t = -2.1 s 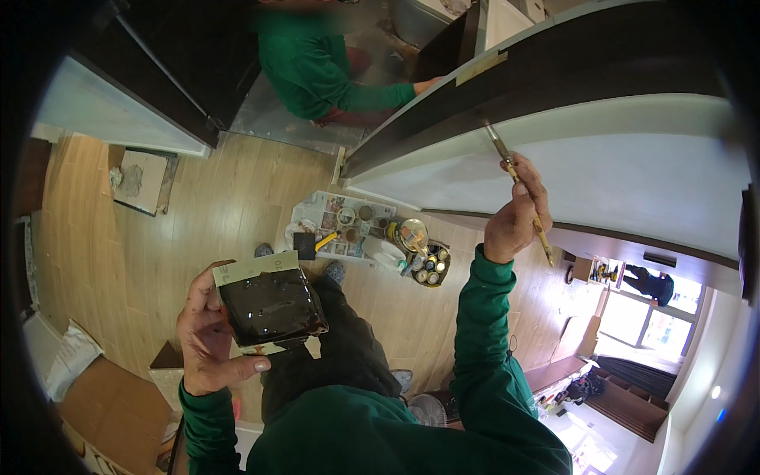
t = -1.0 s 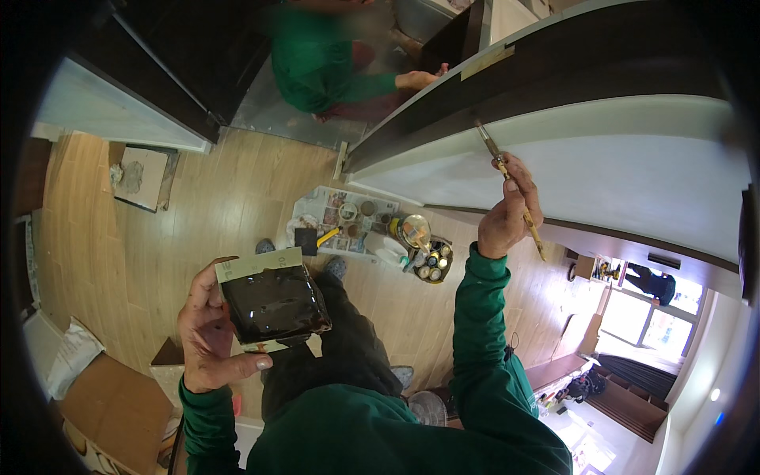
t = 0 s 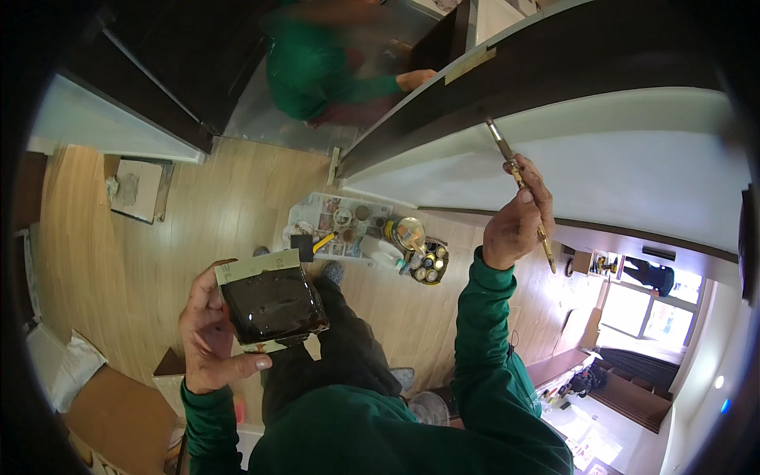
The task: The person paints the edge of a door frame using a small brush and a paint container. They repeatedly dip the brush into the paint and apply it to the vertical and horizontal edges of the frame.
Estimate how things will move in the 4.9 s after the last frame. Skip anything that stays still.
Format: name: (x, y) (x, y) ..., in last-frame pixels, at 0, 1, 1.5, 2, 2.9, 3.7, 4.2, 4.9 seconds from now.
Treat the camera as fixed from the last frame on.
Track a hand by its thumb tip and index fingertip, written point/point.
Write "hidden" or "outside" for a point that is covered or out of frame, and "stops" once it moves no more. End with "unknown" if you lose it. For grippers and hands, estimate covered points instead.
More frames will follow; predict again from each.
small paintbrush with yellow handle: (522, 191) (521, 188) (521, 187) (524, 188) (498, 199) (497, 186) stops
left hand: (269, 366)/(230, 256) (272, 373)/(230, 262) (270, 374)/(228, 264) (273, 373)/(236, 265) (273, 369)/(241, 262) (267, 373)/(233, 274) (268, 372)/(234, 272) (266, 368)/(234, 268)

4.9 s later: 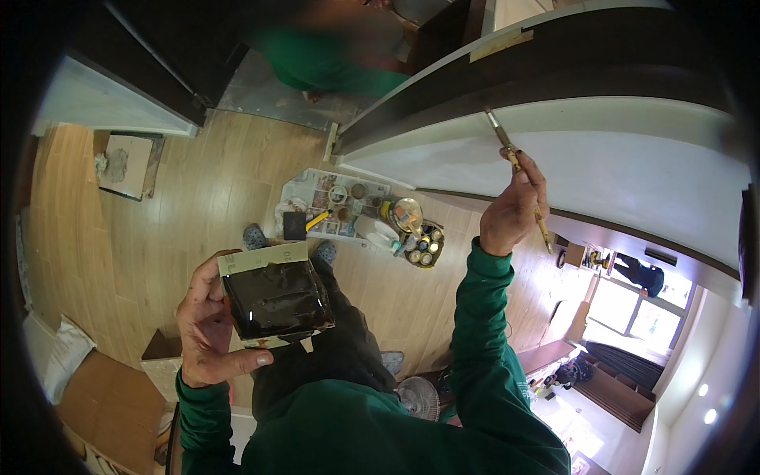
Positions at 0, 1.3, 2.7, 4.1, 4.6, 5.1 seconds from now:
small paintbrush with yellow handle: (521, 176) (509, 175) (443, 309) (422, 293) (480, 217) (488, 173)
square taped container of dark paint: (275, 294) (279, 295) (189, 330) hidden hidden hidden
left hand: (269, 362)/(232, 247) (271, 364)/(240, 246) (191, 406)/(151, 263) unknown
right hand: (521, 177)/(522, 152) (508, 173)/(506, 151) (439, 296)/(434, 283) (434, 309)/(438, 274) (493, 223)/(494, 200) (498, 178)/(500, 159)

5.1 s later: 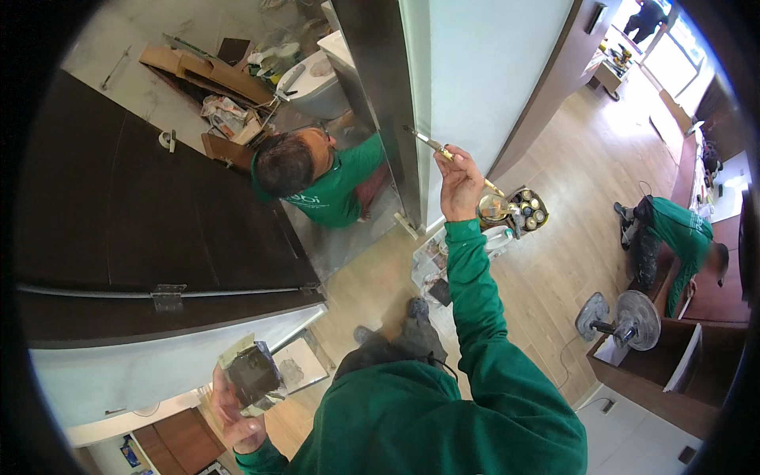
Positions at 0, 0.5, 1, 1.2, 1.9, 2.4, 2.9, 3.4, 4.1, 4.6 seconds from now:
small paintbrush with yellow handle: (455, 160) (452, 160) (450, 160) (450, 160) (452, 160) (453, 164) (457, 198) (482, 220) (391, 297) (337, 375)
square taped container of dark paint: (252, 375) (259, 380) (263, 384) (264, 385) (266, 382) (265, 376) (270, 360) (278, 343) (224, 336) (204, 352)
left hand: (257, 424)/(231, 351) (266, 428)/(236, 355) (268, 430)/(237, 359) (268, 429)/(239, 359) (269, 425)/(243, 357) (266, 421)/(240, 350) (276, 411)/(252, 337) (281, 382)/(255, 317) (225, 371)/(201, 303) (207, 393)/(189, 312)

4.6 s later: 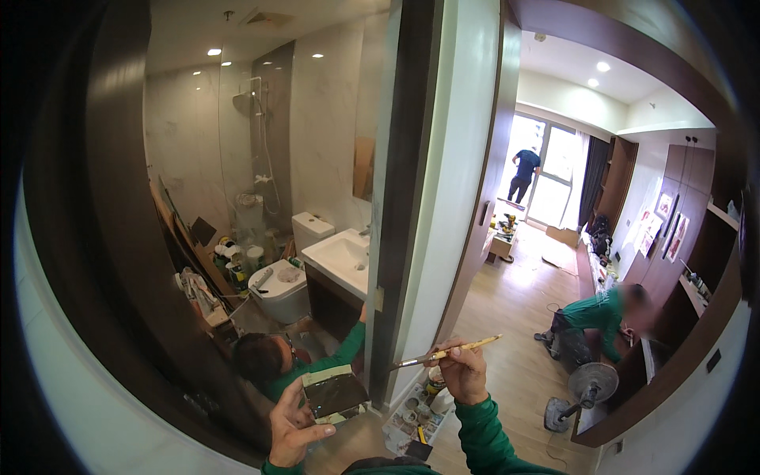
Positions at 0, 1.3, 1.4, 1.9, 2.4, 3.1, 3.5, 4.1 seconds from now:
small paintbrush with yellow handle: (445, 353) (494, 336) (484, 336) (471, 337) (467, 353) (469, 349) (465, 344) (470, 313)
square taped container of dark paint: (336, 395) (374, 365) (378, 361) (393, 356) (401, 376) (384, 369) (370, 373) (322, 434)
left hand: (336, 430)/(314, 375) (376, 398)/(342, 346) (381, 394)/(347, 343) (397, 386)/(367, 342) (403, 405)/(377, 361) (383, 398)/(361, 354) (374, 402)/(343, 360) (327, 460)/(290, 423)
right hand: (455, 352)/(440, 348) (509, 335)/(494, 328) (498, 335)/(485, 326) (461, 345)/(456, 336) (454, 361)/(449, 353) (474, 351)/(461, 343) (476, 344)/(461, 338) (487, 312)/(470, 307)

